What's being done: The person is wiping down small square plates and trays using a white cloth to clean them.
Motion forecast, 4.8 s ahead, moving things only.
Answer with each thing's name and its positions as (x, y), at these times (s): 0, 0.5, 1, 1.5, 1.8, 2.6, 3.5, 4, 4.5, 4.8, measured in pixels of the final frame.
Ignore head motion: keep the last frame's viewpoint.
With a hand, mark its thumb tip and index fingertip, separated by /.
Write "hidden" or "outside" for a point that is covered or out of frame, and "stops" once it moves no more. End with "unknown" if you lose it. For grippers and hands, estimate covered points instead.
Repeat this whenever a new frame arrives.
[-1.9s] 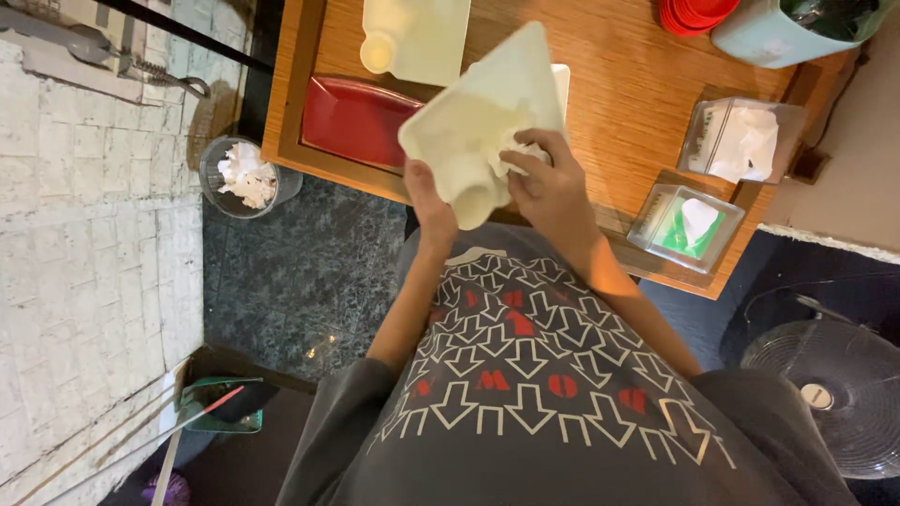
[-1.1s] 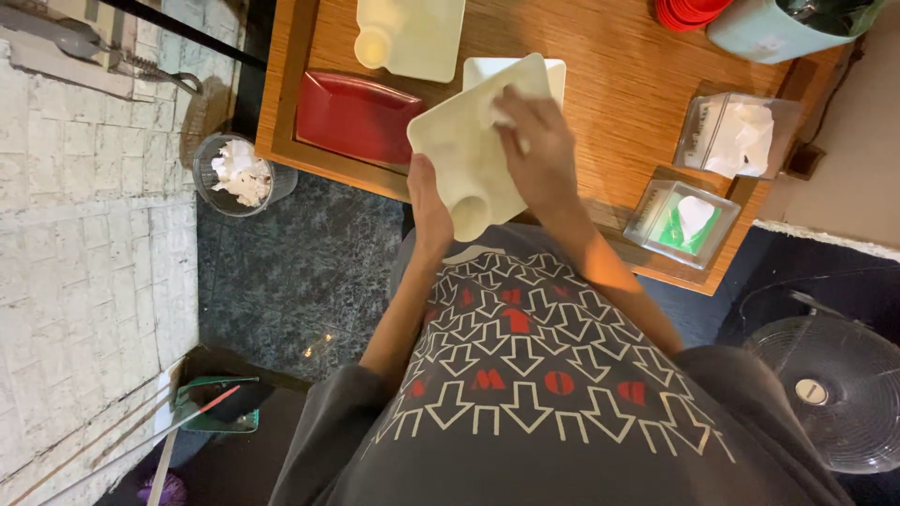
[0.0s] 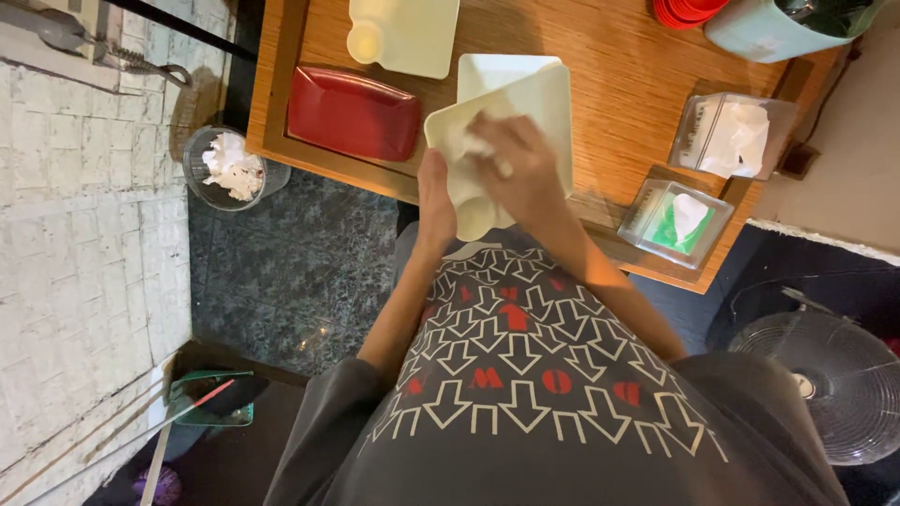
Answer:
cream square plate with round sauce well: (502, 148) (511, 160) (501, 165) (492, 124) (524, 77) (516, 61) (492, 32) (502, 49) (483, 38) (481, 49)
crumpled white wiping cloth: (480, 145) (468, 157) (497, 141) (540, 87) (504, 67) (467, 29) (492, 75) (550, 42) (513, 90) (481, 101)
left hand: (431, 163)/(430, 144) (438, 173)/(450, 143) (440, 169)/(447, 129) (437, 127)/(450, 94) (470, 76)/(485, 37) (443, 62)/(462, 29) (404, 20)/(439, 30) (454, 20)/(463, 34) (418, 15)/outside (422, 16)/(428, 8)
right hand: (474, 149)/(470, 128) (462, 164)/(453, 149) (491, 143)/(484, 123) (534, 81)/(538, 70) (491, 58)/(510, 37) (459, 54)/(450, 36) (489, 100)/(481, 75) (547, 59)/(542, 23) (509, 111)/(509, 87) (476, 117)/(473, 87)

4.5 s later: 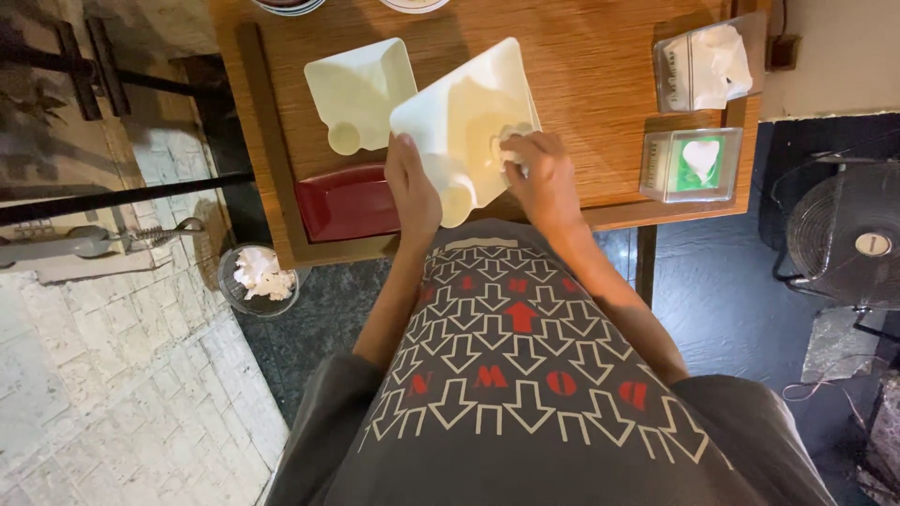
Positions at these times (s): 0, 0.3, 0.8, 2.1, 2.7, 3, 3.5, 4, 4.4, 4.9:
cream square plate with round sauce well: (468, 131) (469, 137) (481, 151) (503, 159) (524, 163) (525, 162) (511, 156) (493, 154) (494, 156) (501, 158)
crumpled white wiping cloth: (509, 149) (486, 175) (501, 147) (495, 140) (493, 141) (489, 141) (472, 148) (461, 159) (474, 138) (469, 161)
left hand: (406, 144)/(413, 110) (409, 142)/(407, 120) (416, 155)/(422, 137) (440, 155)/(454, 121) (458, 149)/(478, 127) (461, 146)/(485, 122) (440, 149)/(457, 119) (424, 154)/(435, 124) (422, 155)/(435, 131) (441, 149)/(453, 116)
right hand: (513, 167)/(506, 150) (486, 189)/(475, 169) (494, 173)/(482, 153) (482, 147)/(484, 136) (494, 152)/(496, 139) (492, 153)/(494, 139) (469, 168)/(470, 157) (459, 166)/(449, 158) (472, 145)/(466, 133) (470, 173)/(470, 166)

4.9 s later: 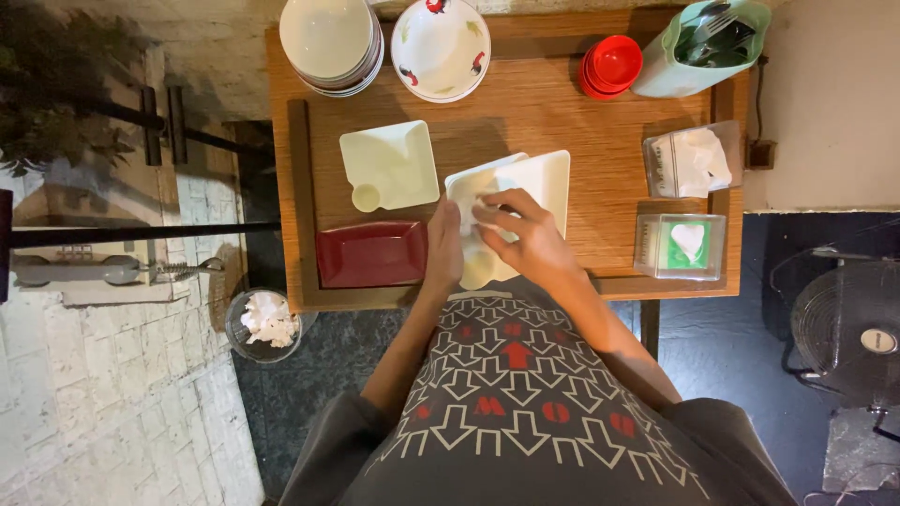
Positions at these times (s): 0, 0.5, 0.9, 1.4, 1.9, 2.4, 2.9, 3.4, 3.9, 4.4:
cream square plate with round sauce well: (508, 215) (514, 214) (520, 213) (512, 210) (482, 188) (483, 204) (485, 196) (487, 202) (513, 211) (502, 205)
crumpled white wiping cloth: (480, 215) (484, 191) (479, 203) (475, 215) (518, 186) (523, 169) (481, 198) (497, 199) (481, 193) (527, 168)
left hand: (455, 203)/(468, 177) (458, 199)/(476, 171) (459, 198)/(479, 173) (461, 198)/(478, 171) (420, 197)/(437, 162) (427, 211)/(451, 204) (430, 193)/(430, 181) (432, 190)/(435, 174) (452, 201)/(464, 186) (450, 217)/(451, 198)
right hand: (480, 225)/(479, 220) (488, 203)/(487, 189) (473, 212)/(472, 198) (476, 224)/(468, 211) (521, 197)/(518, 181) (517, 178)/(515, 159) (476, 209)/(473, 192) (498, 214)/(488, 190) (474, 207)/(472, 179) (517, 173)/(530, 144)

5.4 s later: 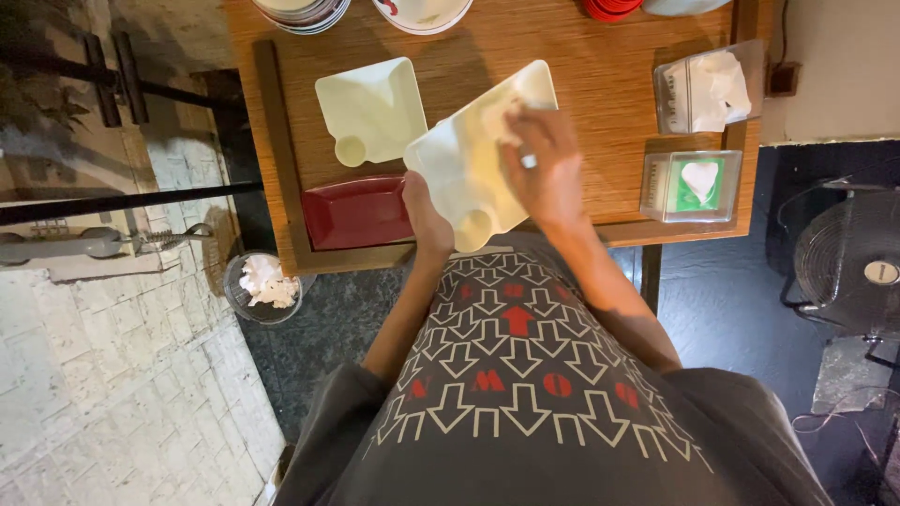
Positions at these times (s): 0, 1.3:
crumpled white wiping cloth: (515, 125) (515, 145)
right hand: (506, 142)/(509, 126) (518, 164)/(517, 126)

